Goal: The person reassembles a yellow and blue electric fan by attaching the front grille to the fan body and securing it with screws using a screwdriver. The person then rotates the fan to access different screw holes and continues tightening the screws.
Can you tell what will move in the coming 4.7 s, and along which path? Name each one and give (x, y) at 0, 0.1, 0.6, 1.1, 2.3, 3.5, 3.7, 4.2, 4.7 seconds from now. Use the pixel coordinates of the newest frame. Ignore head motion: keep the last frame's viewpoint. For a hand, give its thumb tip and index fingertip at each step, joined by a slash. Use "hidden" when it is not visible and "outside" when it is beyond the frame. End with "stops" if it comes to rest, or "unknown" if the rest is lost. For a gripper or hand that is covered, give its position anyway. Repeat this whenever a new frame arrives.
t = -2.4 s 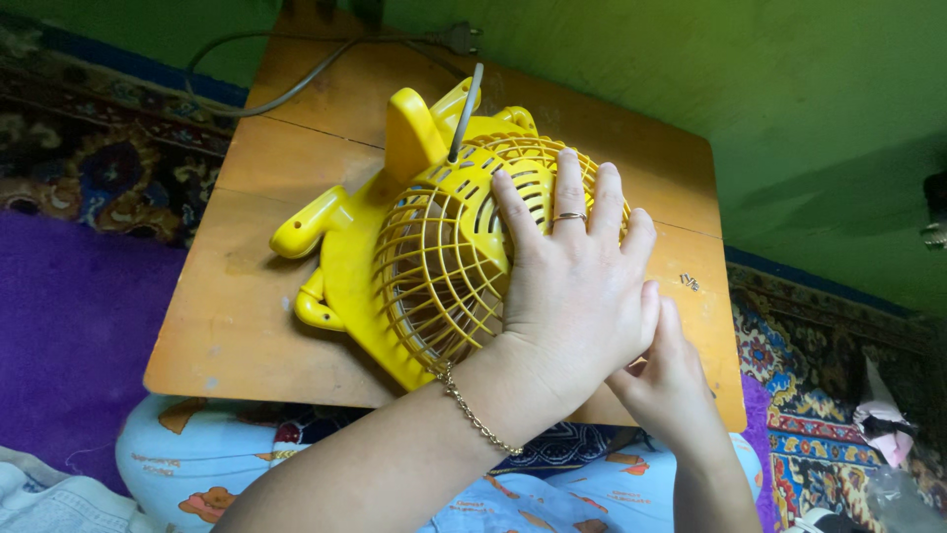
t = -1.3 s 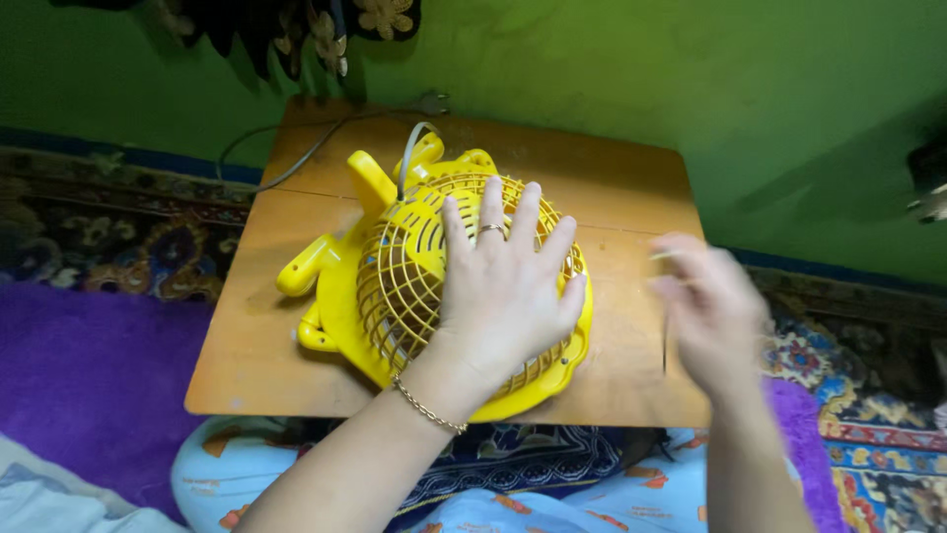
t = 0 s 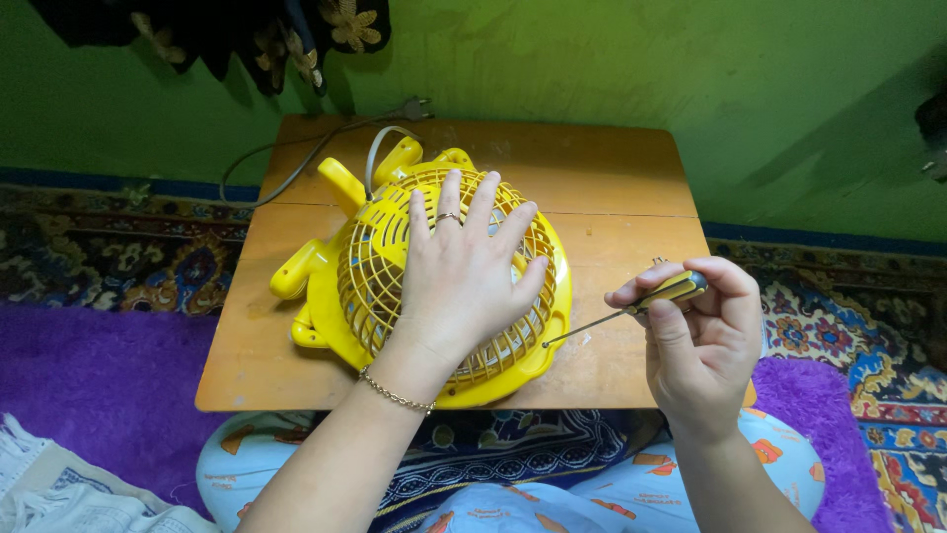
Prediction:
yellow electric fan: (434, 275) (433, 275) (433, 275) (422, 266) (405, 239) (406, 237) (425, 235) (444, 233) (440, 232)
yellow and black screwdriver: (629, 309) (628, 309) (628, 311) (631, 296) (592, 214) (577, 187) (557, 184) (587, 182) (582, 187)
left hand: (539, 261)/(524, 205) (539, 261)/(524, 205) (539, 260)/(525, 205) (525, 226)/(504, 177) (582, 236)/(571, 205) (576, 245)/(567, 218) (572, 228)/(559, 206) (571, 245)/(562, 198) (532, 224)/(518, 201)
right hand: (660, 304)/(693, 264) (659, 303)/(691, 265) (654, 306)/(687, 268) (626, 294)/(676, 273) (586, 205)/(599, 180) (545, 195)/(594, 193) (533, 178)/(576, 191) (571, 203)/(595, 192) (574, 186)/(570, 166)

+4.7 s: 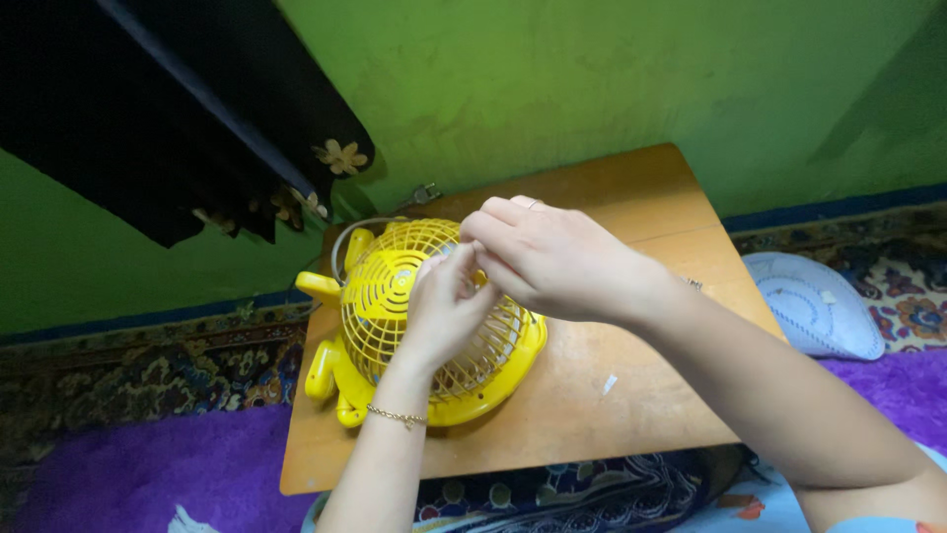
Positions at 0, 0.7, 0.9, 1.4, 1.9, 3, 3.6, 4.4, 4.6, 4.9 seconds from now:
left hand: (502, 284)/(489, 267) (520, 286)/(502, 280) (526, 286)/(506, 278) (544, 291)/(531, 256) (532, 286)/(521, 270) (534, 283)/(525, 283) (537, 285)/(532, 280) (520, 295)/(517, 303) stops
right hand: (480, 261)/(476, 244) (488, 247)/(529, 250) (491, 247)/(536, 254) (518, 255)/(552, 245) (514, 269)/(524, 254) (515, 271)/(540, 253) (465, 267)/(459, 245) (477, 206)/(480, 199) (481, 201)/(486, 194) (485, 196)/(490, 191)

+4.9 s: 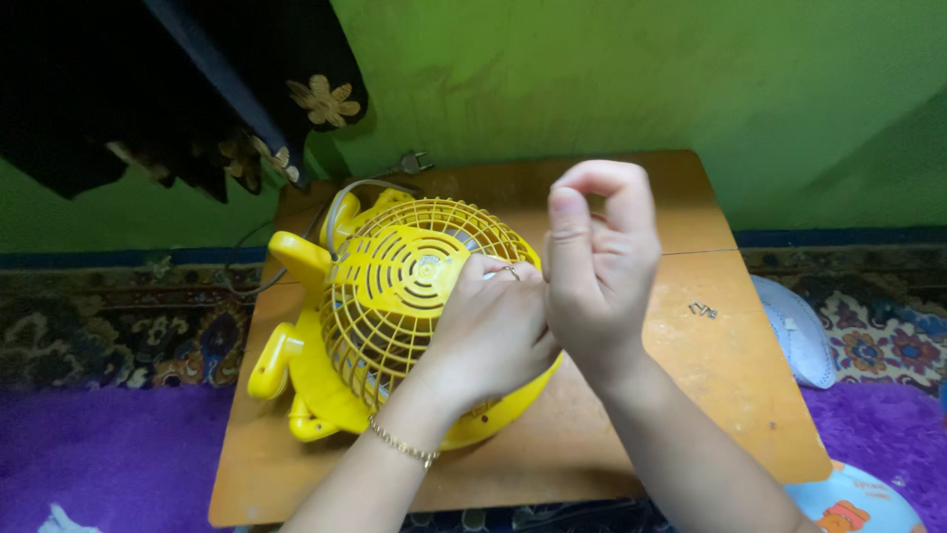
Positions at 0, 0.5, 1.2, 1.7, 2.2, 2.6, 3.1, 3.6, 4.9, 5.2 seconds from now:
yellow electric fan: (414, 315) (415, 322) (414, 314) (408, 319) (405, 331) (405, 330) (408, 328) (410, 326) (402, 342) (437, 301)
yellow and black screwdriver: hidden (572, 317) hidden hidden (668, 332) (611, 375) (592, 371) stops
small metal screw: hidden hidden hidden hidden hidden hidden hidden hidden (675, 281) (540, 356)
left hand: (559, 320)/(544, 327) (591, 327)/(538, 322) (576, 294)/(567, 299) (574, 300)/(565, 303) (536, 311)/(559, 285) (530, 319)/(552, 288) (541, 316)/(554, 294) (545, 314)/(554, 299) (359, 312)/(368, 290) (301, 365)/(298, 340)
right hand: (562, 197)/(569, 192) (592, 233)/(576, 247) (606, 181)/(593, 186) (624, 181)/(610, 184) (679, 353)/(683, 358) (559, 457)/(567, 447) (546, 454)/(548, 443) (690, 296)/(689, 289) (686, 276)/(688, 277) (548, 351)/(545, 342)

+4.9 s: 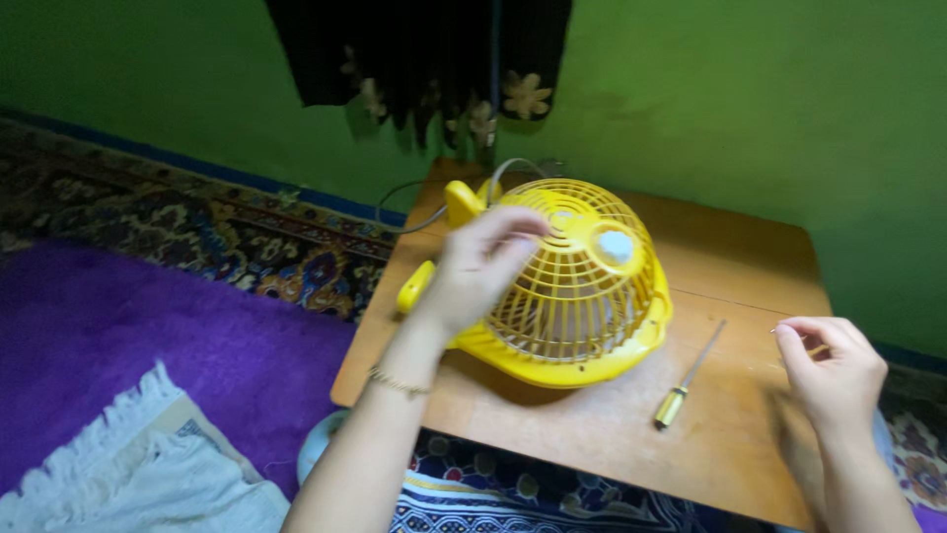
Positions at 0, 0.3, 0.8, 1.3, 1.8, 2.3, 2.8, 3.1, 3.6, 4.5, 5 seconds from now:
yellow and black screwdriver: (684, 386) (684, 386) (684, 386) (684, 386) (684, 386) (684, 386) (690, 372) (813, 378) (772, 379) (744, 365) (724, 325)
small metal screw: (774, 330) (650, 340) (589, 389) (649, 386) (635, 386) (645, 390) (643, 385) (642, 383) (641, 378) (640, 376) hidden
left hand: (531, 245)/(542, 231) (428, 283)/(430, 263) (532, 394)/(499, 350) (577, 431)/(545, 398) (601, 399)/(588, 392) (634, 392)/(641, 380) (636, 390)/(638, 386) (639, 385)/(641, 378) (639, 383)/(636, 379) (636, 382)/(642, 371) (704, 369)/(693, 330)
right hand: (788, 328)/(788, 331) (658, 339)/(661, 329) (598, 387)/(599, 378) (657, 388)/(659, 382) (643, 392)/(647, 383) (653, 397)/(651, 387) (677, 418)/(661, 392) (839, 400)/(872, 375) (793, 394)/(816, 369) (755, 380)/(781, 348) (700, 348)/(711, 304)

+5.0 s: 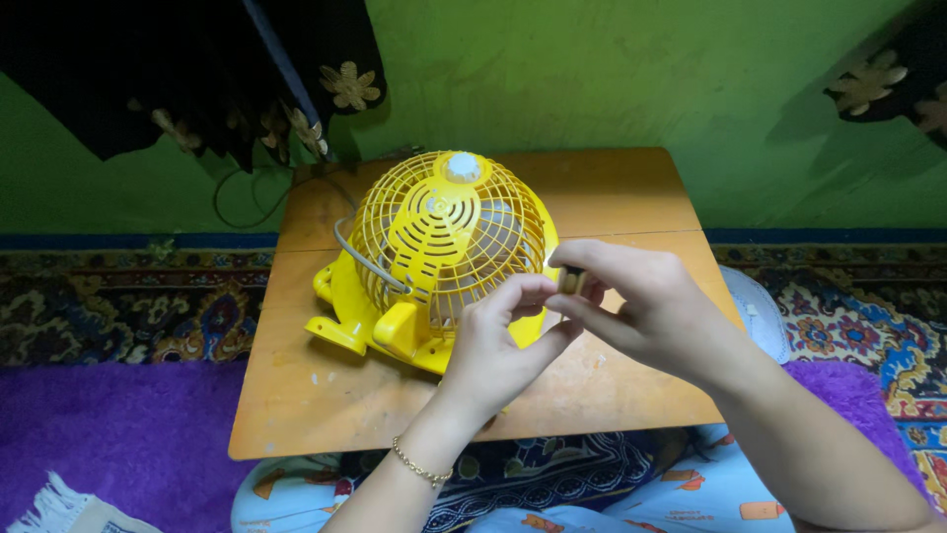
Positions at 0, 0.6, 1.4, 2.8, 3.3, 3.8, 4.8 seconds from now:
yellow and black screwdriver: (570, 284) (684, 265) (722, 280) (672, 296) (668, 299) (656, 295) (583, 296)
left hand: (573, 326)/(556, 290) (574, 362)/(572, 346) (563, 316)/(560, 315) (513, 357)/(518, 349) (516, 352)/(522, 347) (512, 358)/(517, 348) (549, 342)/(557, 302)
right hand: (562, 309)/(559, 263) (694, 248)/(711, 217) (753, 259)/(768, 244) (696, 277)/(703, 259) (691, 278)/(698, 260) (682, 277)/(696, 254) (564, 292)/(590, 276)

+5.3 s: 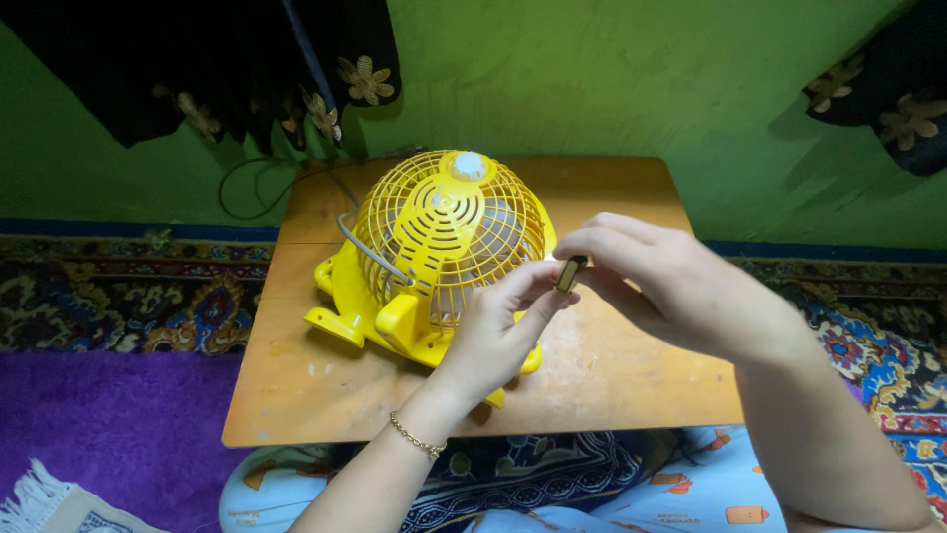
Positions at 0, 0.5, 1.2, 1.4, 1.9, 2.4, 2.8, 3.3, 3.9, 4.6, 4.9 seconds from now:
yellow and black screwdriver: (567, 278) (574, 265) (578, 287) (586, 285) (570, 293) (592, 279) (577, 288) (581, 289) (574, 293) (577, 315) (573, 323)
left hand: (561, 296)/(568, 275) (577, 293)/(565, 269) (578, 318)/(570, 284) (579, 312)/(568, 285) (584, 312)/(572, 273) (582, 301)/(550, 268) (574, 298)/(556, 266) (588, 310)/(567, 281) (574, 307)/(589, 291) (526, 366)/(554, 313) (542, 364)/(553, 332)
right hand: (581, 281)/(563, 254) (542, 273)/(596, 261) (560, 301)/(591, 288) (557, 290)/(608, 284) (586, 300)/(586, 274) (555, 279)/(618, 282) (587, 297)/(570, 277) (570, 309)/(600, 290) (591, 308)/(597, 278) (591, 319)/(609, 299) (570, 317)/(601, 313)

